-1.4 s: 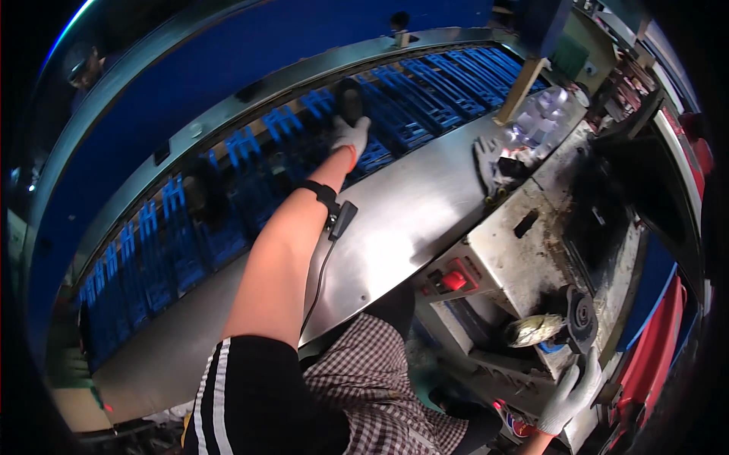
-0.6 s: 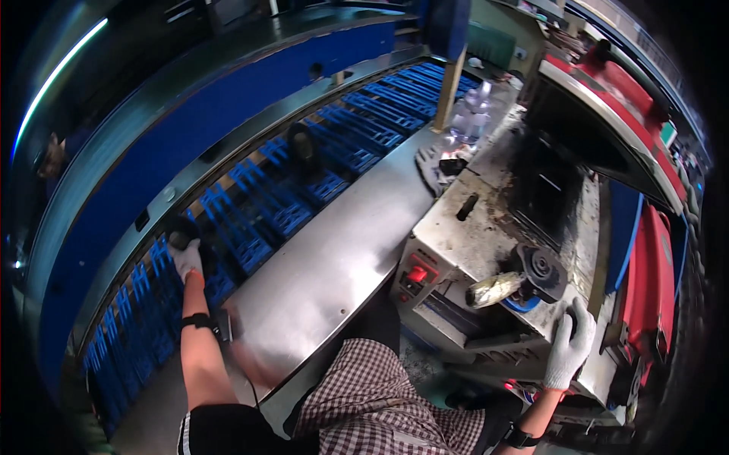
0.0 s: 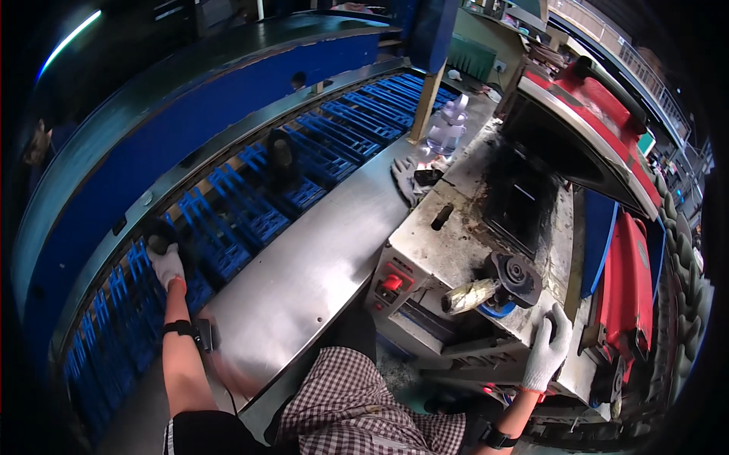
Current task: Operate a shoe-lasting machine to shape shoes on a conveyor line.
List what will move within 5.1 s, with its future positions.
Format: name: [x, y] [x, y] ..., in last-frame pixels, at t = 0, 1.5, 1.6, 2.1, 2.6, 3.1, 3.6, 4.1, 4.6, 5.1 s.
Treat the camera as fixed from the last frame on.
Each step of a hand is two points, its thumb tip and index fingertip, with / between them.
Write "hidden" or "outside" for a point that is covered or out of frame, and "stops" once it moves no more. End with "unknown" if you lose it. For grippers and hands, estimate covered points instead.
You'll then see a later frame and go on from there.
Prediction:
black shoe on last: [162, 239] [170, 250] [170, 250] [170, 250] [181, 241] [178, 261] [434, 211] [540, 198] [516, 198] [530, 228]
red press lid with black handle: [592, 127] [592, 127] [592, 127] [592, 127] [592, 127] [592, 127] [592, 127] [592, 127] [568, 121] [528, 181]
left hand: [172, 245]/[146, 247] [304, 256]/[283, 228] [305, 256]/[284, 228] [302, 257]/[282, 229] [188, 228]/[153, 229] [161, 261]/[174, 254] [373, 184]/[415, 186] [528, 193]/[531, 154] [604, 100]/[590, 53] [596, 181]/[574, 166]
right hand: [548, 322]/[556, 307] [552, 318]/[559, 305] [553, 318]/[559, 304] [550, 317]/[556, 303] [556, 319]/[562, 306] [555, 321]/[559, 309] [521, 235]/[494, 199] [555, 170]/[538, 166] [512, 186]/[530, 181] [486, 363]/[476, 344]

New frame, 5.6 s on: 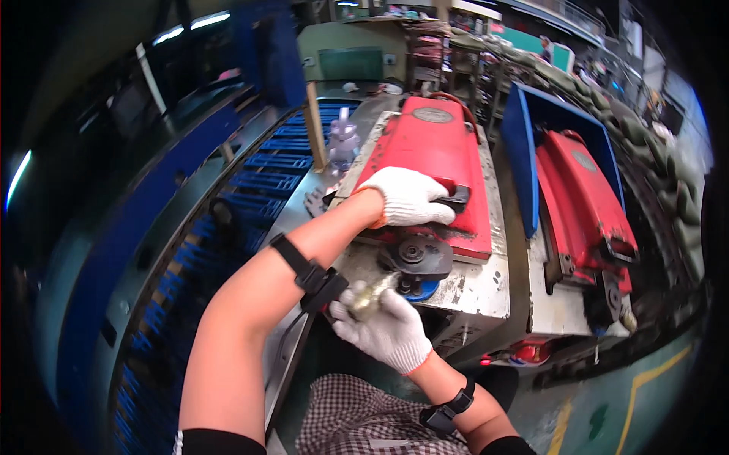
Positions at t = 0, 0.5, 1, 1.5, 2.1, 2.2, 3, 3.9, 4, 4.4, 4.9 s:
cam latch with taped handle: [396, 275] [445, 268] [450, 263] [454, 264] [456, 265] [456, 264] [441, 267] [447, 268] stops
left hand: [452, 218]/[434, 209] [461, 223]/[446, 209] [467, 229]/[456, 216] [469, 228]/[463, 211] [471, 227]/[464, 205] [471, 228]/[464, 205] [452, 228]/[443, 209] [439, 218]/[449, 207] [443, 217]/[453, 206] [449, 216]/[452, 205] unknown
right hand: [393, 292]/[362, 288] [508, 303]/[512, 284] [459, 275]/[461, 265] [459, 280]/[463, 264] [462, 281]/[465, 264] [462, 281]/[465, 265] [437, 289]/[451, 267] [444, 291]/[454, 268] stops

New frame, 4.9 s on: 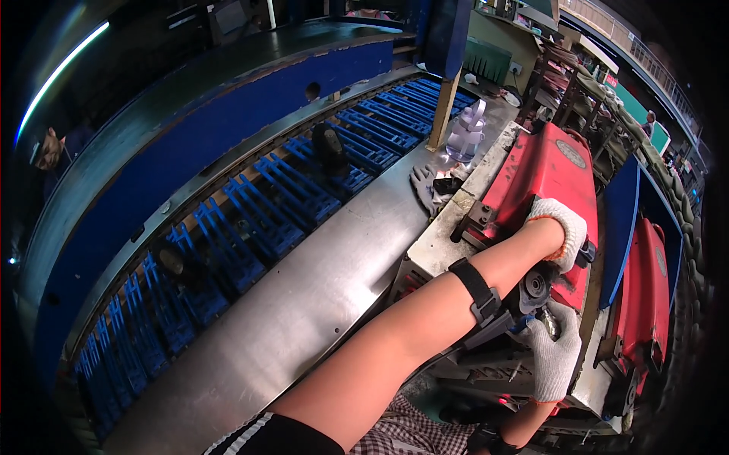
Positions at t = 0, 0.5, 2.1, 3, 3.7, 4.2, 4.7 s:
right hand: [534, 325]/[549, 310] [536, 326]/[550, 310] [551, 318]/[554, 308] [567, 312]/[558, 305] stops

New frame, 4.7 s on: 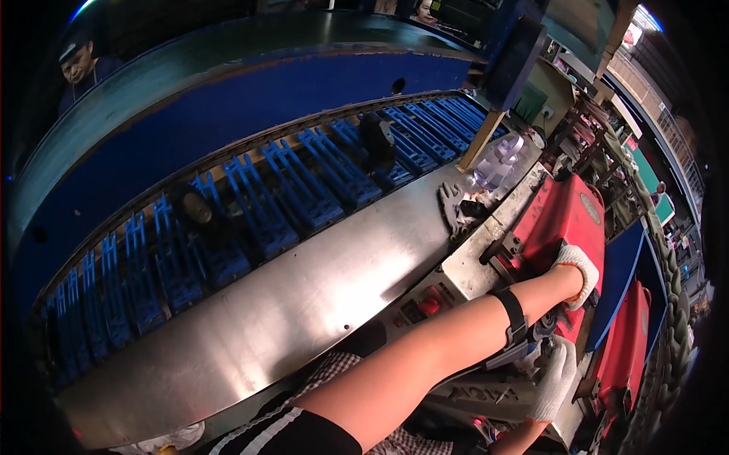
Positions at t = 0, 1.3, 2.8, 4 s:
red press lid with black handle: [621, 347] [621, 347] [621, 347] [668, 301]
cam latch with taped handle: hidden hidden outside [592, 444]
left hand: [566, 295]/[572, 286] [569, 289]/[574, 282] [595, 439]/[616, 418] [647, 393]/[673, 340]
right hand: [562, 346]/[554, 340] [566, 376]/[567, 365] [584, 449]/[596, 442] [637, 369]/[621, 367]

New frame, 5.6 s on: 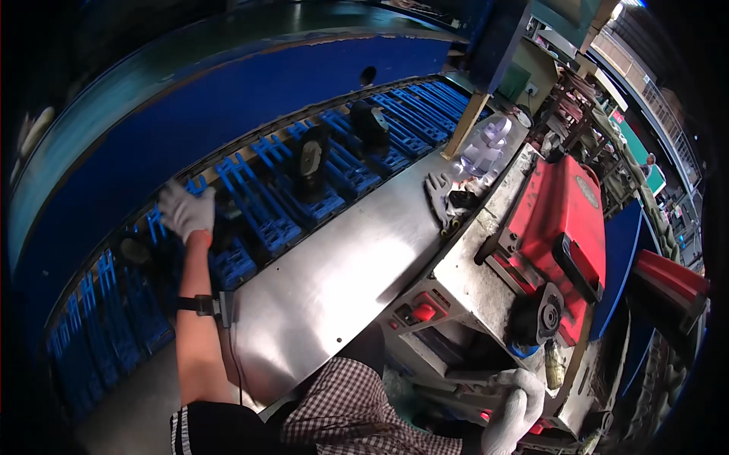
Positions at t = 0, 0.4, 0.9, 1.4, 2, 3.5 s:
black shoe on last: [216, 218] [191, 215] [288, 301] [535, 361] [611, 398] hidden
red press lid with black handle: [672, 284] [672, 284] [672, 284] [672, 284] hidden [648, 349]
left hand: [219, 189]/[180, 176] [195, 196]/[196, 204] [258, 298]/[269, 286] [527, 436]/[545, 356] [636, 412]/[643, 343] [652, 348]/[662, 319]
right hand: [521, 388]/[508, 376] [491, 390]/[489, 375] [472, 396]/[463, 359] [535, 435]/[519, 405] [625, 433]/[621, 411] [560, 448]/[574, 436]

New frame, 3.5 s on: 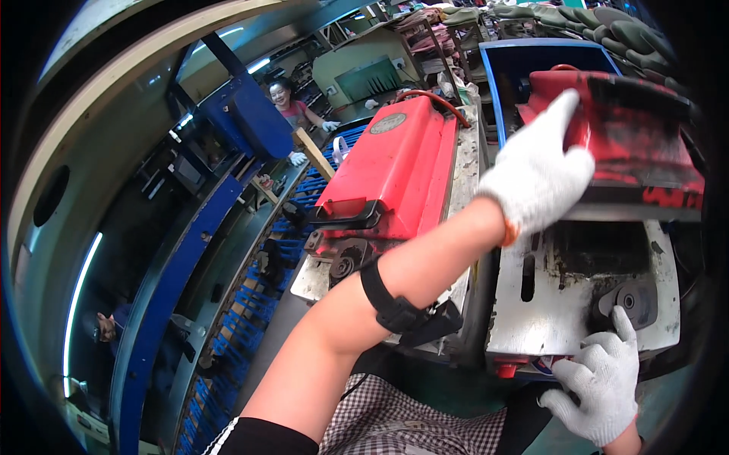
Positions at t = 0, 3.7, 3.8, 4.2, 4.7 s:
red press lid with black handle: [609, 142] hidden [580, 170] [571, 156] [576, 154]
left hand: [562, 148]/[550, 98] [374, 245]/[372, 243] [377, 246]/[375, 242] [386, 242]/[366, 240] [385, 234]/[369, 231]

